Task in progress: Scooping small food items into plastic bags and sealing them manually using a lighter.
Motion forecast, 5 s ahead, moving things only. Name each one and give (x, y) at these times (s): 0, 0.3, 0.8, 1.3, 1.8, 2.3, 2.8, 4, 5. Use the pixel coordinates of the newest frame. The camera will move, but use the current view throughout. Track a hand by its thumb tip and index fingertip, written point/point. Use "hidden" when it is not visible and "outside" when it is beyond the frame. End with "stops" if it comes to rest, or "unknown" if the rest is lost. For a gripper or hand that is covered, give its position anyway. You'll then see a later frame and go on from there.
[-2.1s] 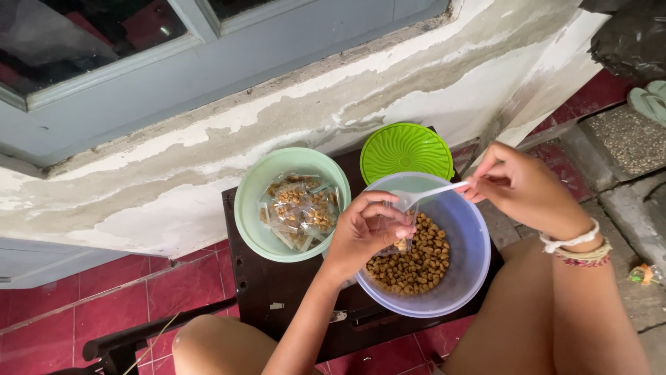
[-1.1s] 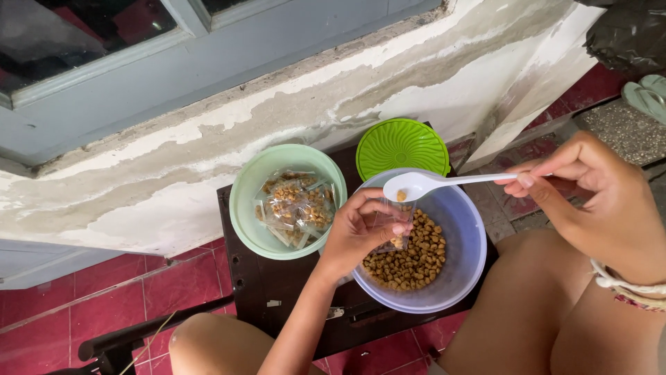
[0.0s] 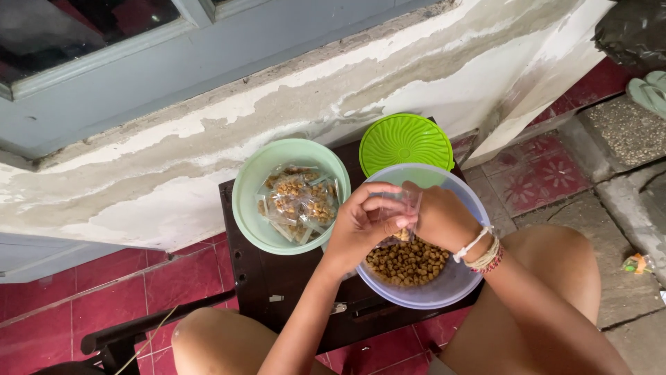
white plastic spoon: hidden hidden hidden hidden hidden (399, 230) (435, 180) (454, 188) (416, 233)
left hand: (411, 222)/(402, 188) (411, 223)/(402, 188) (411, 223)/(403, 189) (411, 224)/(402, 188) (411, 222)/(402, 187) (406, 223)/(397, 186) (396, 224)/(393, 192) (391, 210)/(396, 198) (394, 199)/(393, 190)
right hand: (406, 212)/(407, 212) (418, 215)/(403, 198) (418, 212)/(407, 197) (416, 212)/(411, 202) (403, 219)/(401, 201) (431, 209)/(427, 208) (495, 175)/(498, 177) (507, 194)/(508, 191) (399, 204)/(395, 187)

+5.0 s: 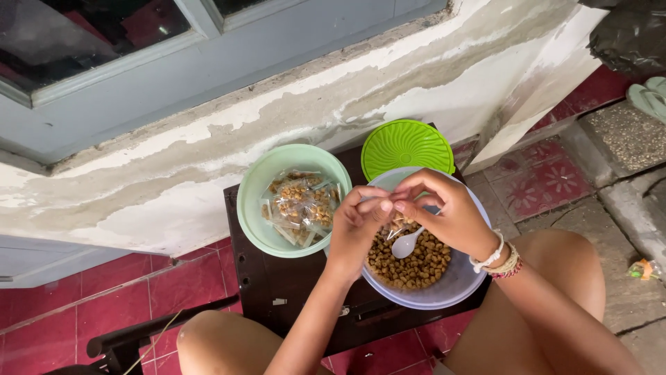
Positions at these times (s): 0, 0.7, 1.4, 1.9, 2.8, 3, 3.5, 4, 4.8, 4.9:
small clear plastic bag: (396, 216) (399, 206) (392, 198) (398, 214) (402, 213) (401, 214) (405, 216) (407, 214) stops
left hand: (392, 202)/(391, 193) (393, 203)/(379, 182) (394, 203)/(379, 181) (398, 207)/(385, 189) (384, 198)/(392, 187) (382, 203)/(387, 187) (393, 208)/(394, 197) (389, 206)/(392, 189) (388, 206)/(389, 184) (387, 205)/(388, 183)
right hand: (398, 206)/(394, 191) (404, 202)/(403, 194) (399, 217)/(396, 196) (407, 214)/(402, 206) (414, 194)/(407, 184) (413, 196)/(405, 183) (418, 202)/(405, 192) (418, 197)/(411, 187) stops

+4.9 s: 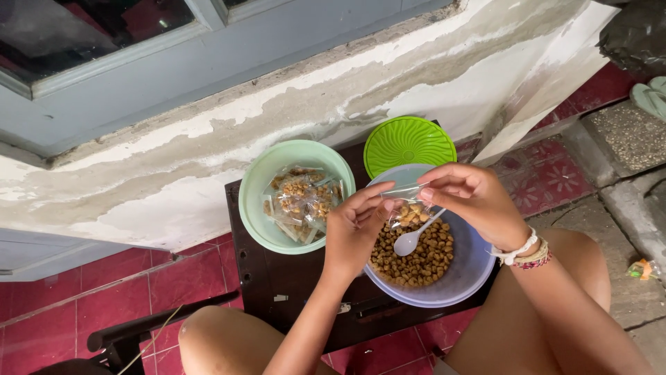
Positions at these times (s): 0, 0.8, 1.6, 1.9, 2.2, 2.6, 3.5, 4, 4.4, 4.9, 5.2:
small clear plastic bag: (409, 208) (415, 212) (406, 218) (399, 210) (384, 215) (348, 205) (363, 214) (382, 214) (393, 219) (405, 212) (416, 199)
small blue and metal stapler: (343, 308) (343, 308) (343, 308) (343, 308) (343, 308) hidden hidden (443, 207) (427, 222) (432, 210) (438, 195)
left hand: (391, 204)/(393, 181) (389, 204)/(396, 187) (384, 204)/(398, 201) (395, 207)/(375, 178) (379, 205)/(376, 192) (356, 200)/(351, 186) (377, 212)/(376, 198) (396, 220)/(396, 191) (411, 226)/(397, 183) (417, 228)/(404, 188) (418, 224)/(406, 192)
right hand: (422, 197)/(415, 181) (426, 198)/(419, 180) (426, 207)/(420, 196) (422, 206)/(419, 193) (407, 219)/(407, 204) (337, 335)/(338, 339) outside (442, 228)/(431, 194) (419, 235)/(416, 207) (425, 216)/(425, 214) (438, 192)/(438, 198)

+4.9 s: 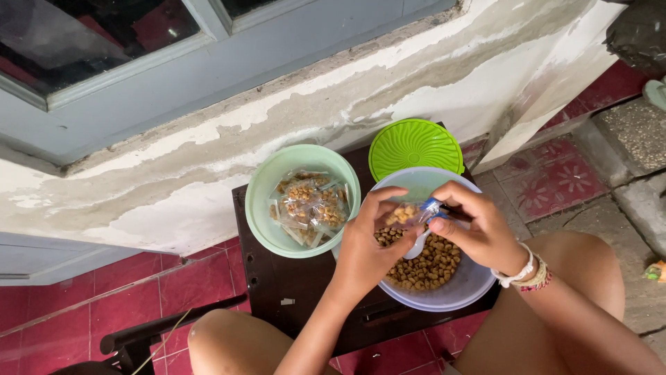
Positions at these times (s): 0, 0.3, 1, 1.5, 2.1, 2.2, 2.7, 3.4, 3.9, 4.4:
small clear plastic bag: (407, 215) (418, 201) (413, 195) (415, 194) (401, 192) (385, 186) (296, 193) (298, 198) hidden hidden
small blue and metal stapler: (435, 211) (441, 197) (426, 217) (425, 211) (423, 222) (423, 216) (326, 341) (342, 332) stops
left hand: (419, 230)/(405, 190) (421, 226)/(408, 195) (408, 214)/(397, 190) (410, 215)/(399, 193) (397, 210)/(387, 189) (383, 210)/(372, 183) (308, 205)/(296, 187) (289, 202)/(274, 188) (289, 203)/(287, 189) (306, 212)/(306, 194)
right hand: (427, 218)/(427, 216) (441, 194)/(441, 200) (420, 203)/(413, 210) (420, 208)/(417, 215) (417, 205)/(408, 215) (420, 197)/(406, 206) (330, 345)/(330, 340) (356, 296)/(336, 283) (358, 281)/(350, 278) (346, 294)/(335, 290)

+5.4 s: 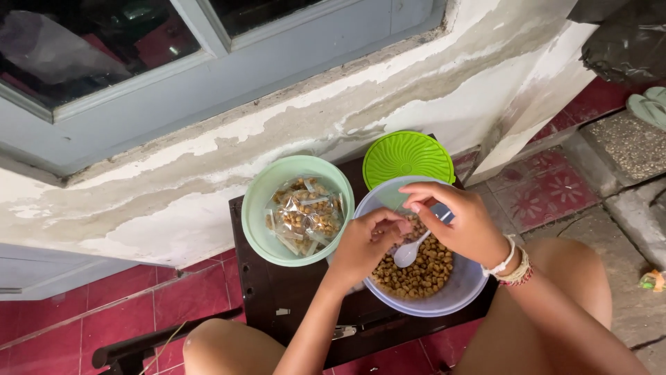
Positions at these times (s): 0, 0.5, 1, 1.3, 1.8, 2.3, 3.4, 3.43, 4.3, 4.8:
white plastic spoon: (420, 241) (420, 241) (414, 246) (421, 235) hidden hidden hidden hidden (396, 253) (395, 254)
left hand: (406, 226)/(413, 221) (405, 230)/(406, 228) (408, 234)/(409, 228) (405, 237)/(407, 217) (407, 245)/(406, 223) (404, 243)/(400, 227) (395, 239)/(387, 217) (394, 239)/(386, 216) (390, 238)/(383, 217) (388, 237)/(382, 214)
right hand: (417, 204)/(400, 187) (429, 218)/(404, 213) (437, 238)/(434, 243) (433, 231)/(426, 229) (422, 215)/(416, 216) (430, 228)/(425, 228) (421, 223)/(408, 219) (423, 223)/(411, 221) (404, 241)/(408, 251) (403, 248)/(414, 249)

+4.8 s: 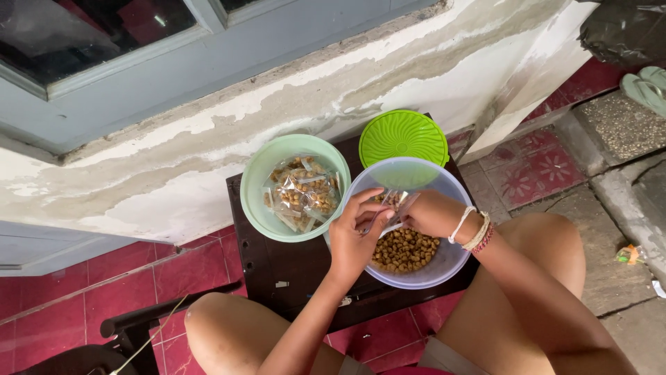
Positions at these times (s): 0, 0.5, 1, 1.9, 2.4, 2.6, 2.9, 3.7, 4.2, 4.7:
white plastic spoon: (392, 228) (392, 219) (391, 224) (388, 225) (387, 227) (389, 231) (398, 233) (441, 178) (427, 181) (417, 198)
small clear plastic bag: (396, 204) (394, 202) (395, 203) (392, 203) (389, 203) (388, 201) (386, 199) (389, 205) (386, 207) (385, 212)
right hand: (400, 223)/(409, 224) (398, 212)/(404, 217) (398, 214)/(406, 216) (396, 217)/(404, 220) (397, 211)/(403, 219) (404, 211)/(407, 220) (426, 209)/(418, 217) (497, 178)/(490, 175) (488, 172)/(477, 172) (472, 183)/(457, 187)

